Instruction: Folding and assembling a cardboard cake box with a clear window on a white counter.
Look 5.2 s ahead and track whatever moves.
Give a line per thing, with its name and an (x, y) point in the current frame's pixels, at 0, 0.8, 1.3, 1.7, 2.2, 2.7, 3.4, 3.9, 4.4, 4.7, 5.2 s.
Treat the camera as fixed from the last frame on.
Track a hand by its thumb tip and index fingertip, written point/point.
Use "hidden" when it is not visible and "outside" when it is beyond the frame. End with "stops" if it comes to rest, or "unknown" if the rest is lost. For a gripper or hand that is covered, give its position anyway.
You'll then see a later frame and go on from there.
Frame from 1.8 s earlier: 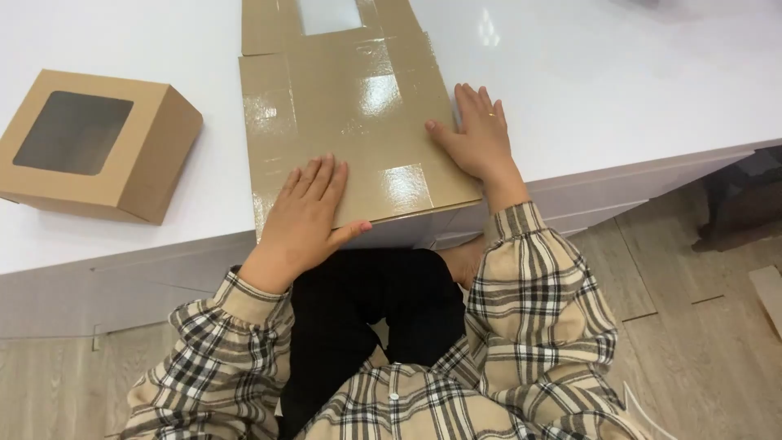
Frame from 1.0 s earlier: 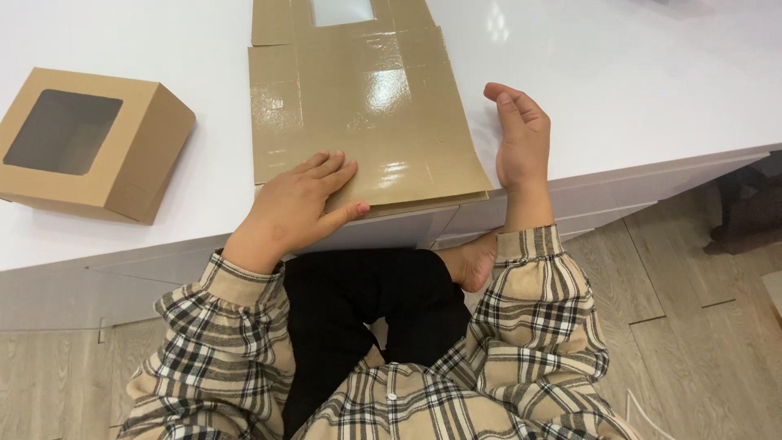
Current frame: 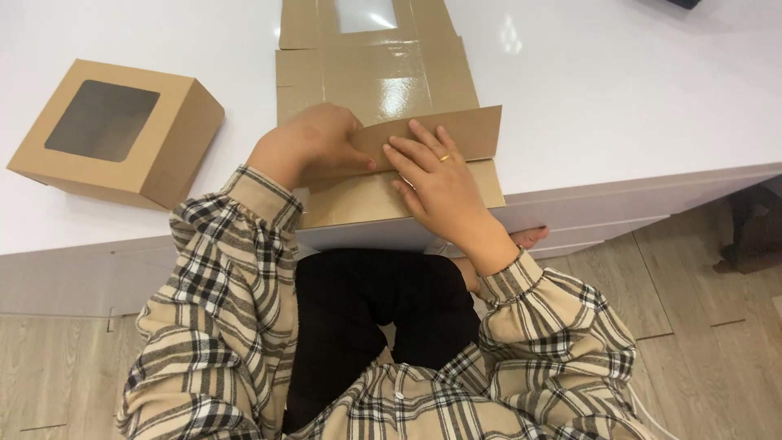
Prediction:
left hand: (375, 169)/(358, 154) (375, 169)/(373, 127) (352, 170)/(348, 134) (348, 164)/(344, 133) (337, 168)/(339, 137) (384, 175)/(377, 135) (389, 179)/(379, 141) stops
right hand: (397, 182)/(384, 150) (372, 230)/(383, 166) (405, 222)/(429, 170) (410, 219)/(434, 172) (415, 200)/(438, 173) (393, 174)/(415, 128) (396, 181)/(410, 141) stops

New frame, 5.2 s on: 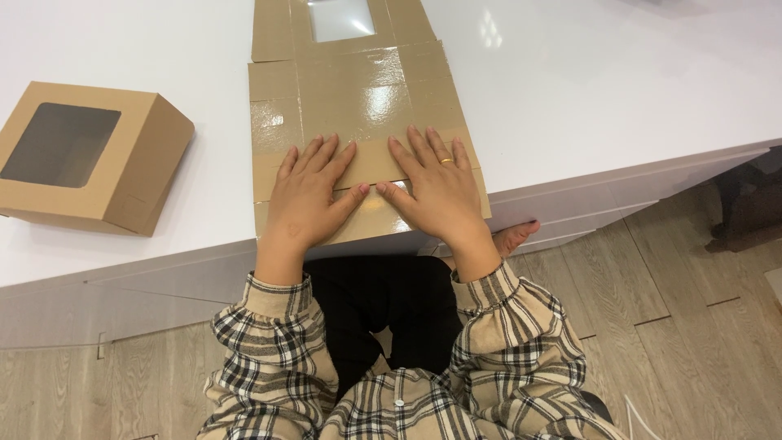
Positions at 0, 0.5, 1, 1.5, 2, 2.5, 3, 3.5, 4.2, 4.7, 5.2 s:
flat brown cardboard box blank with clear window: (354, 98) (354, 97) (353, 96) (353, 97) (350, 98) (343, 78) (358, 71) (358, 76) (369, 100) (370, 109) (368, 110)
left hand: (368, 187)/(354, 149) (369, 186)/(358, 149) (368, 185)/(366, 153) (367, 186)/(363, 151) (364, 181)/(365, 151) (324, 125)/(325, 120) outside/(325, 11) (391, 143)/(381, 64) (392, 163)/(385, 111) (395, 167)/(382, 117) (399, 166)/(382, 114)
right hand: (378, 186)/(392, 144) (376, 187)/(391, 144) (375, 186)/(391, 144) (375, 187)/(392, 144) (402, 170)/(414, 126) (480, 183)/(472, 162) (486, 127)/(485, 118) (463, 111)/(456, 108) (450, 136)/(494, 78) (403, 171)/(448, 88) (391, 175)/(428, 95)

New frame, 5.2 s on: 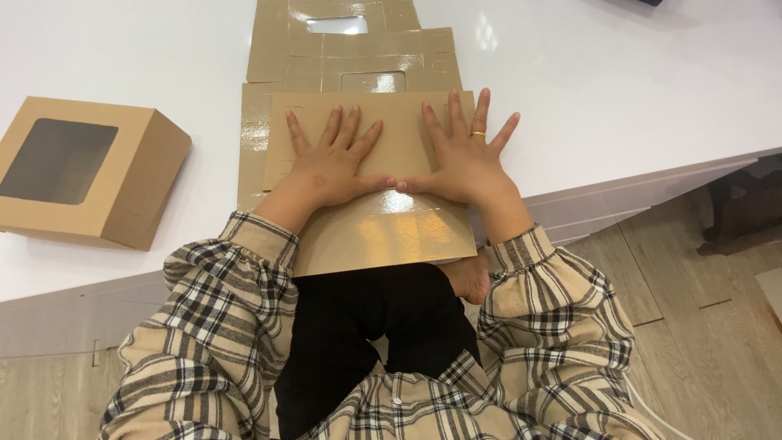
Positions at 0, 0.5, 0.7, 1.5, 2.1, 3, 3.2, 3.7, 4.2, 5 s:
left hand: (397, 177)/(380, 125) (395, 177)/(379, 127) (394, 175)/(379, 128) (384, 165)/(377, 129) stops
right hand: (389, 186)/(426, 106) (383, 185)/(422, 110) (384, 186)/(419, 112) (396, 163)/(421, 115) (405, 157)/(425, 116) stops

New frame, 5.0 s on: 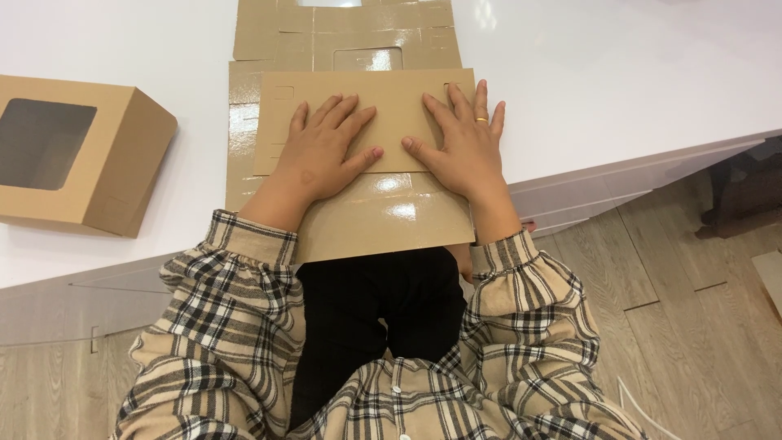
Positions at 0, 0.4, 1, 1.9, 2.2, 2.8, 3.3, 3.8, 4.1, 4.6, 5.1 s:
flat brown cardboard box blank with clear window: (365, 101) (365, 102) (366, 102) (369, 99) (367, 96) (384, 45) (363, 85) (355, 101) stops
left hand: (380, 149)/(372, 112) (383, 157)/(374, 114) (362, 175)/(353, 108) (378, 76)/(345, 71) (373, 80)/(330, 63) (382, 92)/(367, 78) (276, 32)/(245, 9) (218, 33)/(166, 16) (194, 42)/(137, 23) (191, 57)/(183, 32) (194, 57)/(186, 42)
right hand: (405, 139)/(424, 97) (401, 144)/(424, 98) (392, 170)/(421, 88) (428, 109)/(457, 64) (513, 78)/(508, 70) (520, 78)/(495, 77) (483, 98)/(495, 73) (501, 114)/(511, 110) (504, 112)/(506, 99) (518, 88)/(509, 75) (519, 87)/(510, 75)

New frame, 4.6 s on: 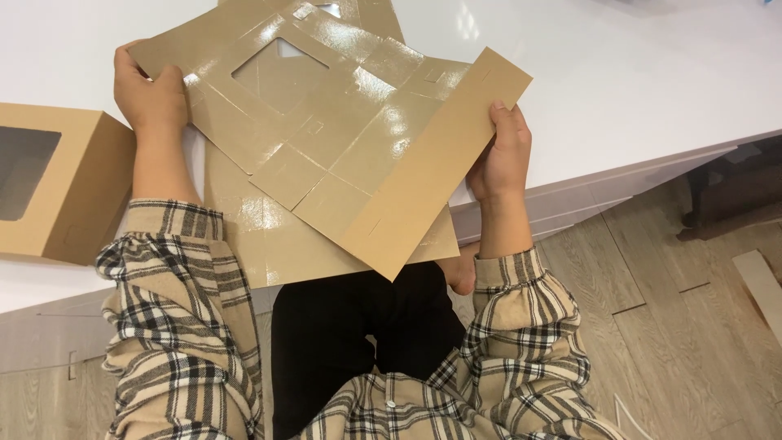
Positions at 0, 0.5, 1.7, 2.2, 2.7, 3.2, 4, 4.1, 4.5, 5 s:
left hand: (165, 78)/(157, 53) (169, 77)/(160, 63) (171, 75)/(162, 60) (174, 72)/(164, 58) (176, 72)/(170, 52) (174, 70)/(169, 50) (172, 68)/(167, 52) stops

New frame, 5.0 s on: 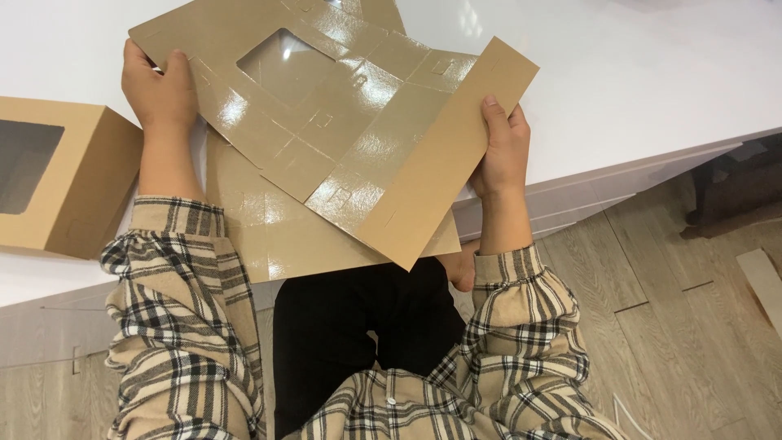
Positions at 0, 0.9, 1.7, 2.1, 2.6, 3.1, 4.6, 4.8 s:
flat brown cardboard box blank with clear window: (340, 114) (340, 114) (215, 22) (312, 125) (311, 119) (315, 116) (335, 123) (333, 120)
left hand: (172, 60)/(169, 47) (175, 57)/(171, 48) (60, 43)/(59, 35) (403, 273)/(395, 222) (299, 265)/(273, 218) (320, 260)/(291, 193) (333, 262)/(337, 236) (331, 249)/(331, 223)
right hand: (489, 97)/(483, 89) (490, 98)/(483, 88) (457, 98)/(489, 72) (461, 103)/(471, 81) (465, 103)/(465, 85) (465, 103)/(461, 88) (385, 250)/(369, 231) (377, 238)/(370, 220)

